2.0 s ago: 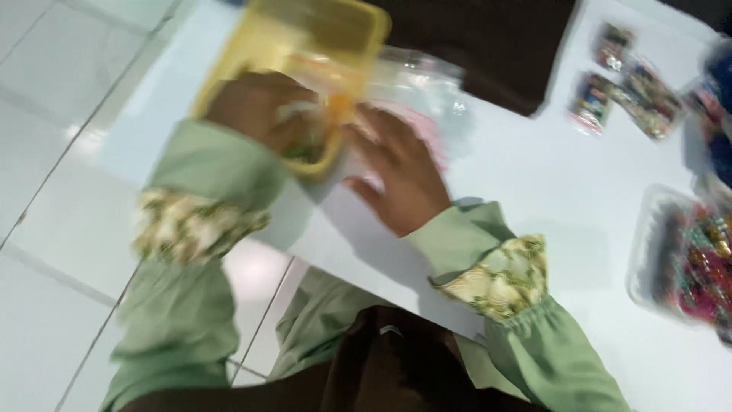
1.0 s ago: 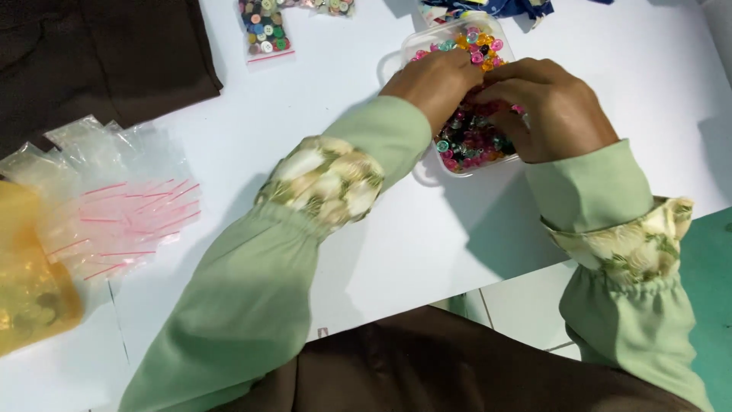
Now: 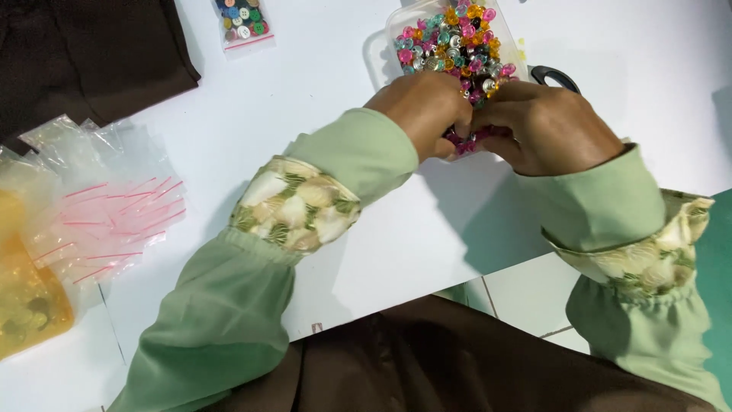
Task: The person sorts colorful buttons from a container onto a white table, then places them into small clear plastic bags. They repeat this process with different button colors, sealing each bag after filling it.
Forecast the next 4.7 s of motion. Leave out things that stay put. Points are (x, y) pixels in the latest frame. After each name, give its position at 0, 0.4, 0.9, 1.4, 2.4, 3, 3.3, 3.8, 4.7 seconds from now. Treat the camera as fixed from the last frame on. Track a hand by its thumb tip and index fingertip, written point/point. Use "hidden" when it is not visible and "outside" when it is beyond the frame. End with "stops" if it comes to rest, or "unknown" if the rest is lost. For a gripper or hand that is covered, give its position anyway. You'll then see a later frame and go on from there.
bunch of pink buttons: hidden hidden hidden hidden hidden hidden (384, 112) (260, 150) (255, 154)
left hand: (450, 152)/(459, 135) (437, 108)/(442, 116) (444, 145)/(467, 139) (460, 124)/(471, 123) (445, 62)/(449, 44) (413, 82)/(414, 62) (305, 131)/(308, 122) (275, 173)/(246, 118) (279, 174)/(238, 115)
right hand: (485, 136)/(470, 130) (476, 130)/(463, 116) (510, 96)/(494, 84) (485, 105)/(469, 90) (450, 70)/(443, 71) (459, 59)/(453, 45) (366, 118)/(356, 110) (281, 158)/(248, 131) (261, 149)/(238, 135)

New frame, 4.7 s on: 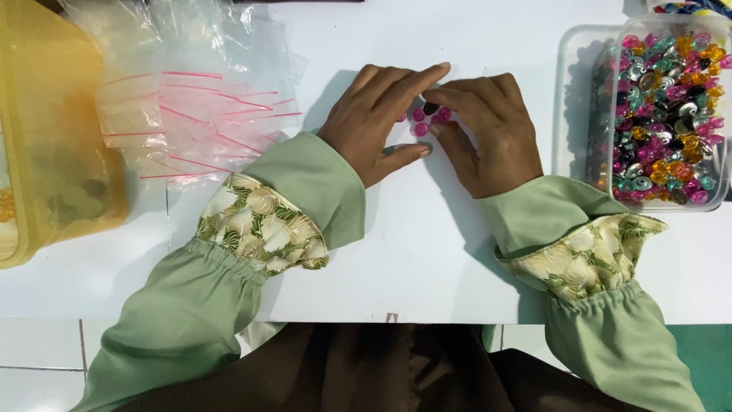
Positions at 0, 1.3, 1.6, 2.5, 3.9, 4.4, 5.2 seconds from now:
bunch of pink buttons: (423, 120) (418, 123) (407, 115) (407, 115) (407, 115) (407, 115) (422, 114)
black button: (431, 108) (430, 121) (440, 121) hidden hidden hidden hidden
left hand: (428, 150)/(442, 71) (419, 120)/(444, 108) (431, 112)/(446, 86) (626, 185)/(665, 145) (681, 113)/(723, 94) (662, 125)/(693, 112) (410, 100)/(426, 83)
right hand: (437, 118)/(428, 94) (454, 131)/(442, 125) (447, 129)/(447, 110) (706, 112)/(708, 102) (721, 146)/(710, 130) (655, 147)/(652, 128) (483, 106)/(476, 94)

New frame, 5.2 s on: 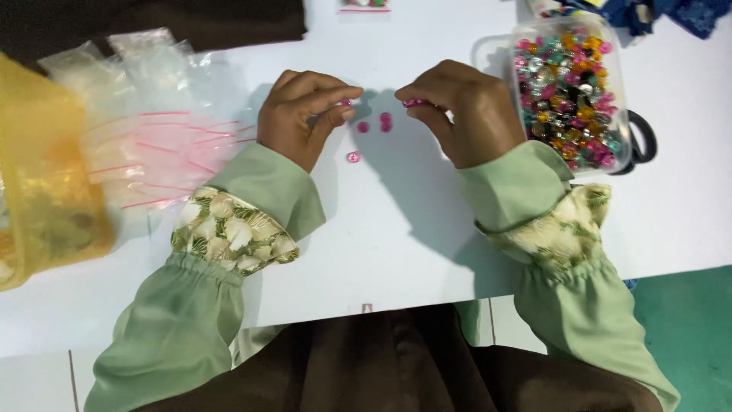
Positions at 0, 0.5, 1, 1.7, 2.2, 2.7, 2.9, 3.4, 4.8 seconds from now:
bunch of pink buttons: (373, 122) (375, 126) (378, 133) (373, 132) (383, 132) (396, 111) (396, 114) (396, 116) (390, 119)
left hand: (349, 106)/(359, 90) (367, 166)/(354, 82) (352, 156)/(349, 93) (352, 157)/(347, 97) (353, 148)/(357, 106) (384, 116)/(389, 77) (376, 117)/(383, 82) (384, 134)/(377, 88) (370, 114)/(367, 112)
right hand: (409, 103)/(399, 93) (384, 110)/(367, 89) (386, 112)/(374, 102) (368, 129)/(371, 103) (394, 137)/(395, 94) (396, 111)/(394, 87) (406, 105)/(401, 91) (401, 119)/(395, 95) (391, 113)/(390, 100)

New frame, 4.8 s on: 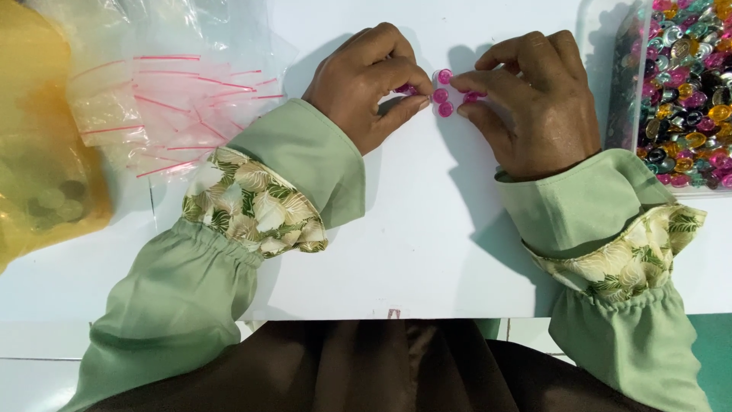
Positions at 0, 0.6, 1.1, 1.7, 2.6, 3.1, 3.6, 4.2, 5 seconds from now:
left hand: (429, 95)/(426, 94) (436, 107)/(436, 101) (445, 114)/(444, 108) (416, 125)/(413, 123) (398, 89)/(425, 88) (393, 91)/(423, 91) (407, 88)/(410, 93) (405, 88)/(416, 90) (404, 81)/(425, 56)
right hand: (456, 96)/(459, 78) (469, 101)/(476, 66) (485, 90)/(478, 70) (486, 85)/(483, 68) (461, 92)/(462, 88) (449, 120)/(446, 112) (481, 97)/(478, 79) (462, 106)/(452, 103) (515, 75)/(495, 57)

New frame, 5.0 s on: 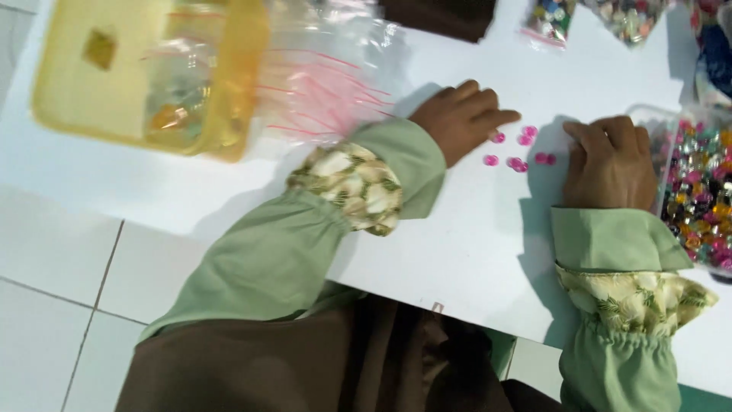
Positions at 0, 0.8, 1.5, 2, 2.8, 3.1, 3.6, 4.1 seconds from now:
small clear zip bag: hidden (327, 23) (336, 17) (455, 112) (460, 146) (459, 153) (457, 156) (455, 159)
left hand: (491, 126)/(516, 112) (325, 82)/(288, 16) (332, 85)/(264, 7) (434, 118)/(437, 112) (454, 149)/(440, 143) (454, 155)/(442, 147) stops
right hand: (584, 146)/(572, 128) (344, 93)/(329, 54) (344, 26)/outside (460, 120)/(466, 89) (476, 148)/(466, 148) (464, 159)/(460, 160) (461, 162)/(465, 156) (458, 164)/(461, 162)

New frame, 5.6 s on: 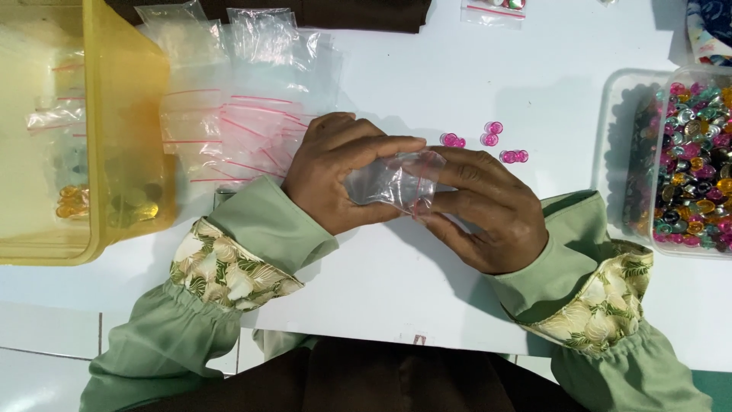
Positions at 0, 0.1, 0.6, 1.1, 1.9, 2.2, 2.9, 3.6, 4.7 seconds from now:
small clear zip bag: (398, 181) (397, 179) (391, 184) (382, 188) (388, 174) (408, 166) (414, 156) (414, 162) (419, 171)
bunch of pink buttons: (487, 142) (487, 142) (487, 142) (487, 142) (487, 142) (454, 140) (418, 154) (381, 168) (387, 172)
left hand: (407, 207)/(418, 147) (409, 202)/(415, 140) (418, 223)/(417, 139) (415, 191)/(412, 152) (410, 186)/(405, 146) (433, 180)/(428, 141) (441, 175)/(436, 129) (444, 186)/(438, 135) (447, 195)/(447, 146)
right hand: (416, 215)/(424, 204) (413, 210)/(425, 204) (406, 209)/(416, 207) (410, 200)/(393, 190) (472, 152)/(473, 133) (457, 156)/(447, 142) (482, 153)/(467, 148) (508, 145)/(497, 118) (484, 162)/(483, 149)

